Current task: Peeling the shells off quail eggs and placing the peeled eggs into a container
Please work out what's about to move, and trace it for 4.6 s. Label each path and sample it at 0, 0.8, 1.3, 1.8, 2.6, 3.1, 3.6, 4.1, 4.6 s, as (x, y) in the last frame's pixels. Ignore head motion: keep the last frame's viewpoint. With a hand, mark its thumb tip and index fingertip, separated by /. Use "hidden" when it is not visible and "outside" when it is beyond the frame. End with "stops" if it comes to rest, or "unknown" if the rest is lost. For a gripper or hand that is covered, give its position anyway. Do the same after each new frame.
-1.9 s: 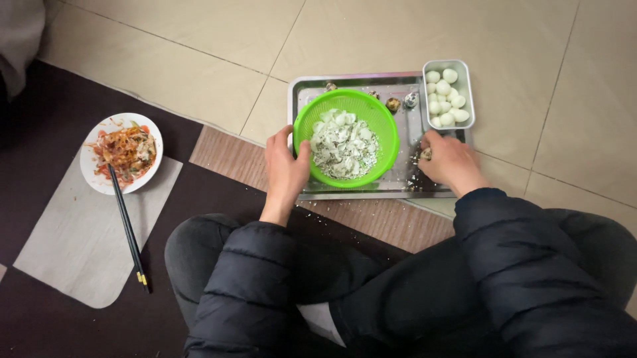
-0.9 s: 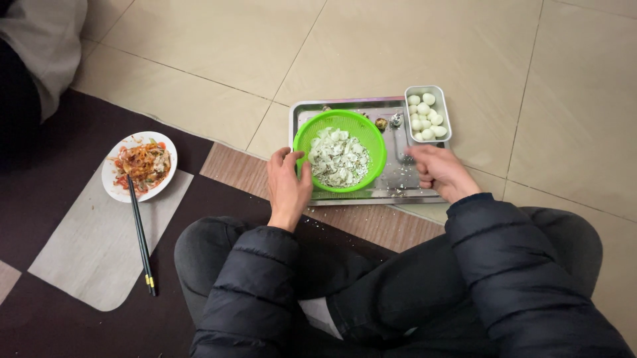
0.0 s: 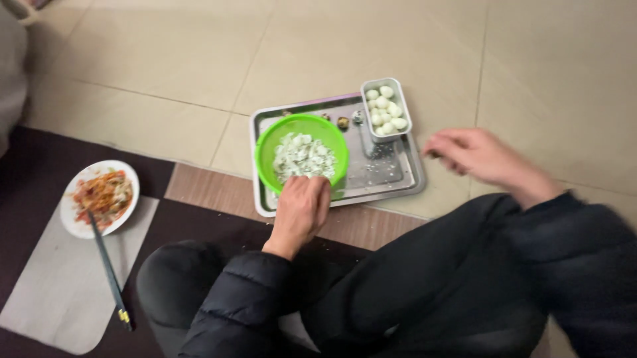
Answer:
speckled quail egg: (434, 153) (484, 137) (482, 137) (481, 140) (487, 129) (484, 137) (479, 141) (486, 138) (493, 129)
left hand: (326, 186)/(326, 185) (361, 198)/(362, 186) (362, 196)/(361, 192) stops
right hand: (436, 142)/(424, 152) (479, 143)/(480, 126) (475, 141)/(480, 129) (472, 144)/(480, 128) (483, 133)/(488, 125) (482, 146)/(484, 131) (475, 149)/(479, 133) (481, 147)/(487, 130) (482, 147)/(480, 132)

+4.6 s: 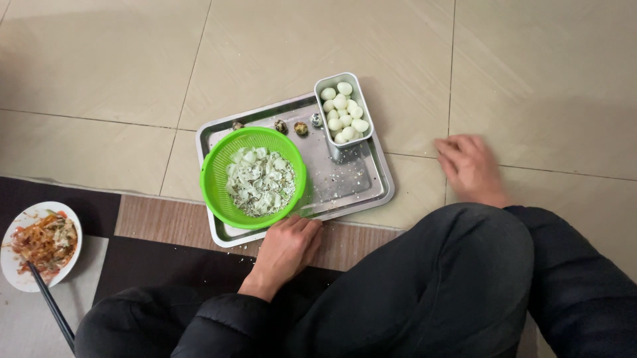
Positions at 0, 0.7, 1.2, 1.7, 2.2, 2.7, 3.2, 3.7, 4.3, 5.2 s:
speckled quail egg: (447, 140) (454, 127) (439, 150) (432, 156) (394, 169) (412, 180) hidden hidden hidden (321, 195)
left hand: (318, 232)/(317, 229) (318, 232)/(316, 231) (318, 233)/(315, 232) (317, 238)/(315, 236) (379, 188)/(373, 143) (413, 187)/(420, 167) (418, 180)/(424, 165) (425, 174)/(436, 159) (416, 184)/(417, 170) (328, 201)/(318, 183)
right hand: (440, 158)/(436, 144) (455, 133)/(449, 115) (435, 160)/(435, 144) (432, 163)/(430, 150) (401, 156)/(383, 128) (553, 133)/(547, 130) (543, 143)/(538, 139) (544, 132)/(541, 134) (535, 129)/(533, 127) (329, 183)/(314, 175)

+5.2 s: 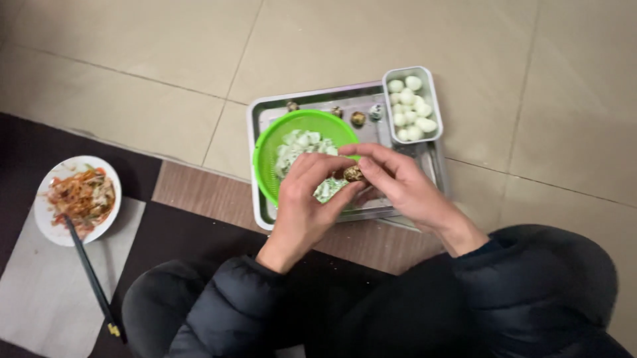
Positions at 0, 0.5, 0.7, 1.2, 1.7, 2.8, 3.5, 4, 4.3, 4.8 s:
speckled quail egg: (353, 174) (356, 169) (353, 167) (344, 162) (341, 164) (344, 163) stops
left hand: (364, 183)/(356, 162) (352, 177)/(347, 165) (345, 173)/(344, 161) (341, 172)/(337, 169) (341, 176)/(331, 165) (338, 169)/(334, 157) (342, 179)/(336, 177) (345, 182)/(336, 177) (344, 179)/(332, 168) (345, 179)/(338, 172)
right hand: (363, 160)/(345, 148) (363, 144)/(347, 156) (361, 143)/(348, 155) (357, 152)/(342, 147) (353, 161)/(337, 149) (357, 157)/(348, 153) (357, 162)/(356, 158) (354, 165)/(351, 160) (358, 164)/(355, 158) (358, 163)/(357, 156)

